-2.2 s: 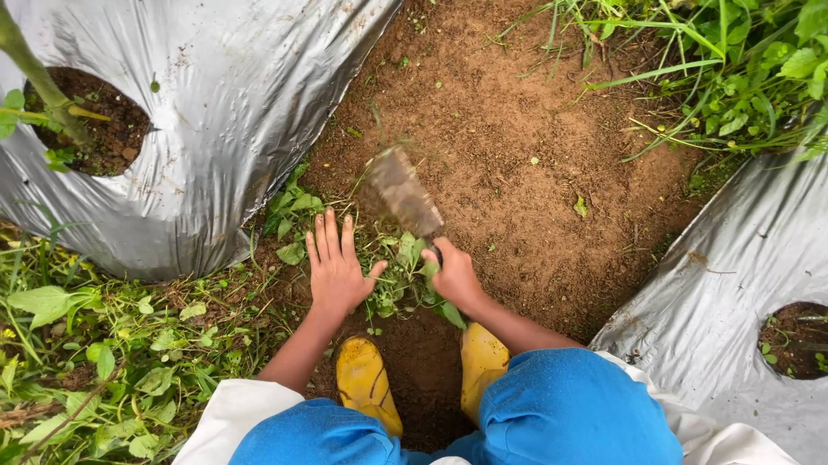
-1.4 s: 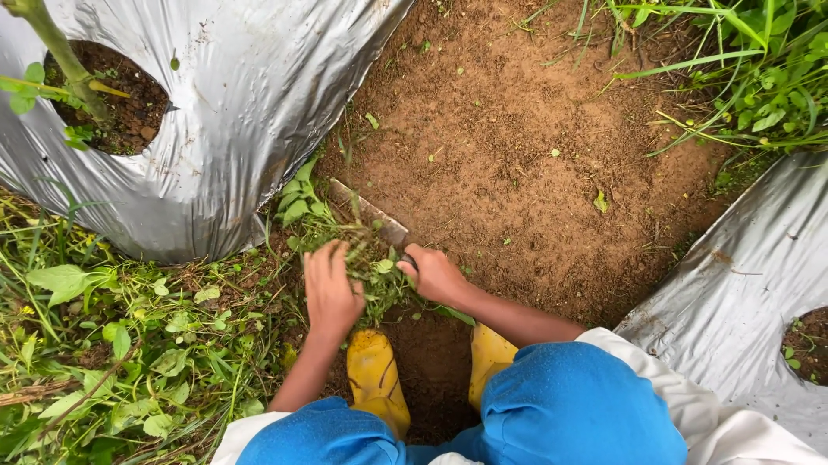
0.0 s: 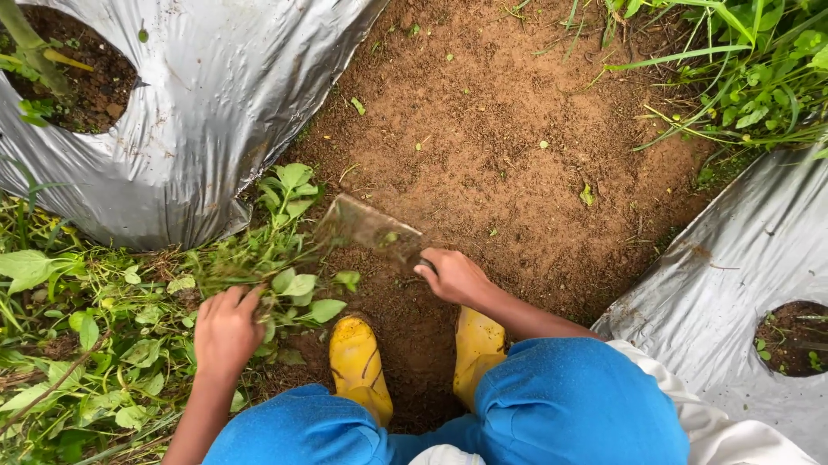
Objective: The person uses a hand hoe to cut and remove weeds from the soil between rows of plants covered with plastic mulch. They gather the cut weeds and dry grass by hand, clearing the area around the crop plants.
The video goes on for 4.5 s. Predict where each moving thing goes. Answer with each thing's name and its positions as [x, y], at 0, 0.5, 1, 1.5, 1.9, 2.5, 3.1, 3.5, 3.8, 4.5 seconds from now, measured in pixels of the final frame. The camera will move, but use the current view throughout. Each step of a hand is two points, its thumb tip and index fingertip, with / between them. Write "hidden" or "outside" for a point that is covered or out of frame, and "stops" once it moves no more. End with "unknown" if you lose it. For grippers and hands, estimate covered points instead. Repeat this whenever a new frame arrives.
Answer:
cleaver-like hand hoe with black handle: [382, 234] [361, 209] [341, 226] [343, 244] [340, 242] [373, 218] [349, 190] [296, 256] [283, 307] [276, 388]
bunch of leafy green weeds: [269, 269] [200, 312] [179, 331] [179, 330] [164, 323] [160, 333] [160, 333] [160, 333] [160, 333] [194, 358]
left hand: [255, 310]/[260, 293] [180, 391]/[145, 368] [184, 386]/[108, 394] [228, 326]/[199, 297] [181, 342]/[168, 323] [260, 320]/[182, 311] [251, 327]/[234, 346] [266, 328]/[227, 313] [224, 410]/[206, 407] outside
right hand: [421, 274]/[425, 268] [380, 259]/[387, 263] [377, 270]/[377, 260] [381, 279]/[381, 258] [385, 281]/[386, 282] [402, 265]/[403, 267] [393, 192]/[398, 168] [334, 230]/[349, 216] [310, 280]/[325, 255] [274, 356]/[283, 334]

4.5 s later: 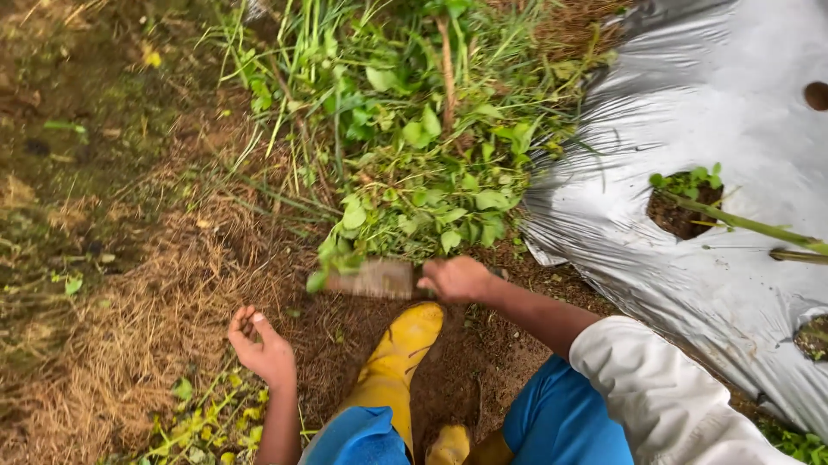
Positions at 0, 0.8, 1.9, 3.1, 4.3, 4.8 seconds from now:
cleaver-like hand hoe with black handle: [378, 279] [352, 252] [389, 219] [483, 278] [461, 169] [459, 234]
bunch of leafy green weeds: [414, 213] [405, 203] [407, 173] [405, 187] [391, 70] [373, 91]
left hand: [257, 317]/[245, 309] [262, 323]/[240, 320] [284, 302]/[265, 294] [348, 267]/[335, 252] [340, 268]/[326, 255] [335, 272]/[321, 261]
right hand: [420, 282]/[432, 282] [388, 278]/[402, 275] [427, 227]/[439, 215] [523, 291]/[538, 293] [485, 181]/[500, 193] [485, 249]/[500, 251]

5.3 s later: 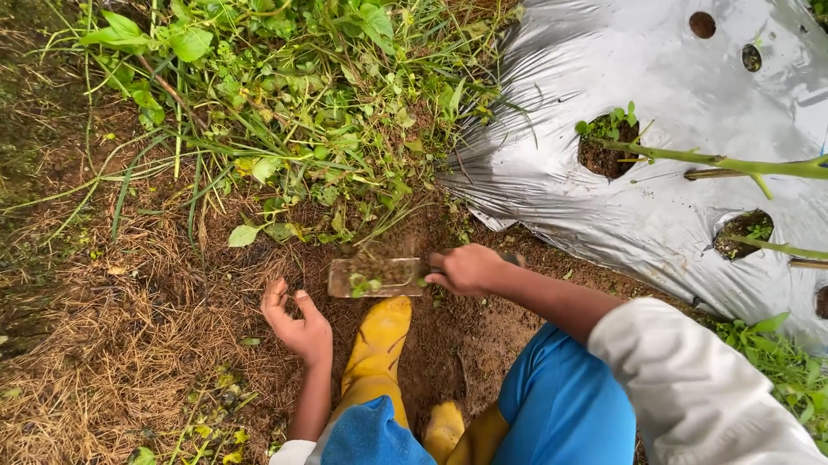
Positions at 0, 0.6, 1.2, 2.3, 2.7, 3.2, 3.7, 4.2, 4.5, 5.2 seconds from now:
cleaver-like hand hoe with black handle: [384, 276] [354, 261] [466, 257] [362, 259] [364, 312] [329, 282] [333, 326] [325, 255] [275, 306] [267, 299]
left hand: [298, 289]/[282, 282] [295, 290]/[274, 281] [318, 303]/[257, 287] [305, 377]/[245, 371] [293, 413]/[255, 397] [274, 427]/[249, 401] [271, 415]/[250, 394] [281, 417]/[260, 397] [285, 411]/[260, 396] [287, 409]/[251, 393]
right hand: [428, 278]/[452, 282] [400, 263]/[414, 260] [507, 263]/[525, 264] [414, 258]/[422, 249] [411, 304]/[422, 291] [377, 294]/[394, 283] [376, 316]/[386, 298] [363, 263]/[381, 256] [326, 298]/[342, 294] [318, 317]/[329, 322]

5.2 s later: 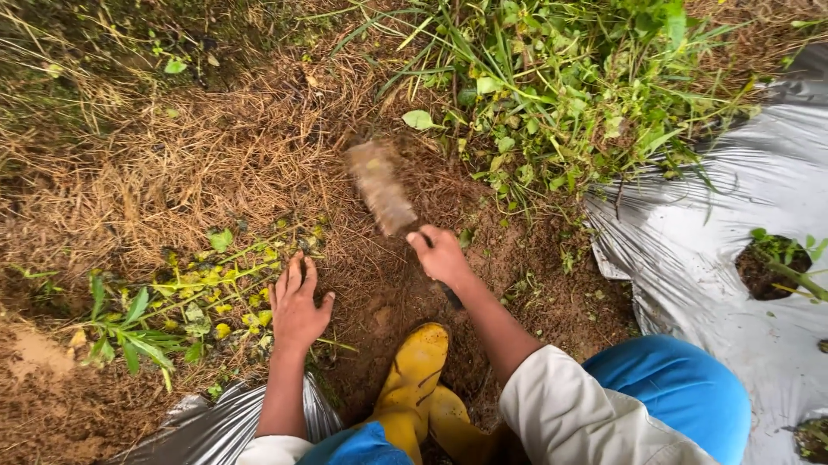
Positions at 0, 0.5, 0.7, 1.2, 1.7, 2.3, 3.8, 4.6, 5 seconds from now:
cleaver-like hand hoe with black handle: [384, 196] [387, 212] [409, 187] [401, 197] [373, 200] [357, 217] [332, 230] [314, 294] [350, 204]
clump of dry grass with yellow-leaved stem: [233, 174] [233, 174] [233, 174] [233, 174] [233, 174] [233, 174] [235, 178] [190, 206] [184, 214]
left hand: [333, 297]/[313, 263] [335, 298]/[312, 262] [335, 300]/[312, 264] [318, 291]/[313, 280] [283, 295]/[269, 279] [271, 286]/[240, 270] [222, 261]/[186, 251] [231, 254]/[157, 228] [211, 276]/[184, 258]
right hand: [412, 240]/[415, 253] [426, 247]/[425, 257] [429, 229]/[430, 248] [387, 247]/[393, 238] [385, 260]/[384, 250] [374, 272]/[381, 251] [333, 253]/[333, 234] [320, 319]/[318, 300] [364, 271]/[363, 268]

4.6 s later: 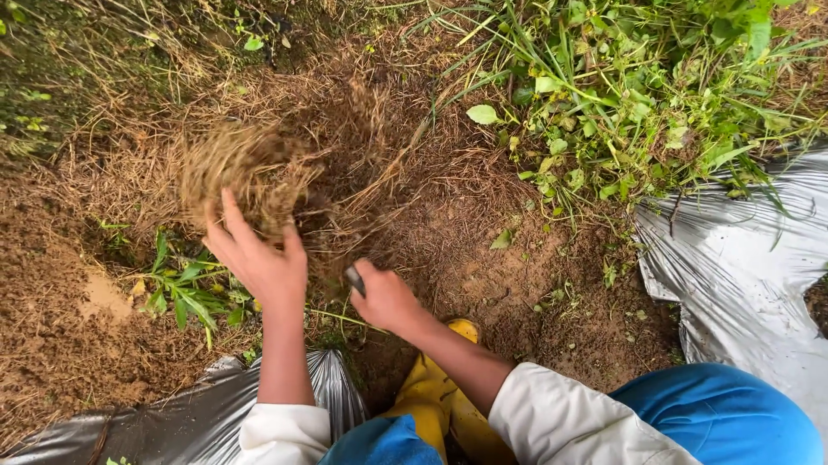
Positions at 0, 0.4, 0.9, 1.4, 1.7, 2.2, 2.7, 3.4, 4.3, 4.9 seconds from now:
cleaver-like hand hoe with black handle: [352, 274] [395, 192] [363, 214] [361, 281] [365, 283] [483, 221] [561, 194] [372, 229] [418, 174] [457, 162]
clump of dry grass with yellow-leaved stem: [252, 174] [243, 183] [262, 189] [289, 181] [298, 182] [459, 68] [618, 82] stops
left hand: [282, 224]/[223, 188] [260, 245]/[239, 224] [251, 246]/[229, 227] [322, 209]/[266, 200] [326, 201]/[264, 186] [490, 146]/[437, 62] [419, 174]/[385, 120] [295, 214]/[280, 195] [281, 246]/[268, 230] [358, 224]/[360, 219]
right hand: [355, 299]/[355, 281] [401, 258]/[400, 256] [382, 277]/[383, 269] [361, 301]/[361, 275] [367, 302]/[355, 292] [470, 228]/[472, 235] [550, 181]/[549, 187] [394, 292]/[399, 279] [434, 230]/[434, 234] [474, 204]/[472, 205]

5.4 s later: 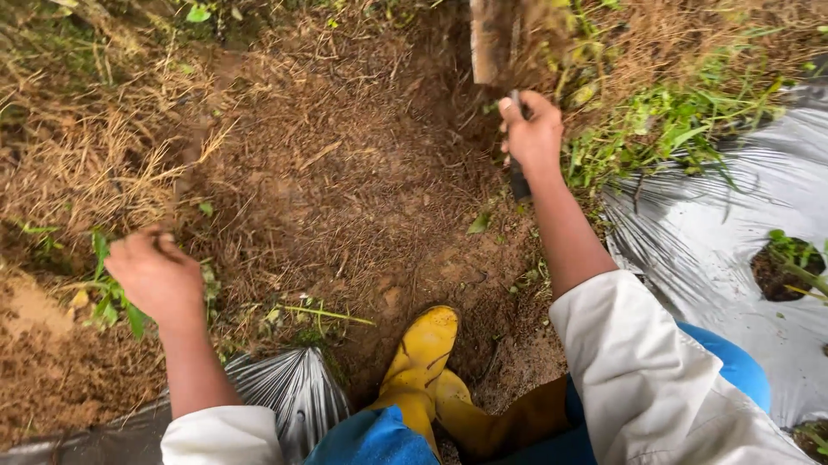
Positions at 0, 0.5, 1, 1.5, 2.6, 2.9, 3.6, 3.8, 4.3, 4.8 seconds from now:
cleaver-like hand hoe with black handle: [495, 52] [391, 212] [485, 178] [367, 223] [313, 274] [370, 164] [258, 206] [261, 221] [375, 235] [393, 266]
thin brown stick: [175, 194] [184, 142] [184, 145] [185, 144] [185, 145] [190, 150] outside outside [30, 201] [40, 201]
green weed with long narrow leaves: [114, 294] [114, 294] [114, 294] [114, 294] [114, 294] [122, 290] [114, 312] [114, 315] [150, 294] [159, 292]
left hand: [154, 232]/[156, 235] [189, 245]/[169, 233] [192, 254]/[157, 233] [179, 237]/[131, 226] [172, 230]/[125, 218] [175, 253]/[162, 239] [44, 338]/[30, 327] [58, 323]/[58, 330] [133, 293]/[107, 289] [146, 286]/[117, 284]
right hand: [504, 103]/[504, 108] [436, 246]/[443, 249] [495, 210]/[493, 218] [411, 265]/[414, 267] [365, 306]/[371, 302] [383, 222]/[390, 227] [315, 244]/[313, 239] [310, 267]/[315, 255] [433, 243]/[435, 237] [447, 240]/[451, 250]

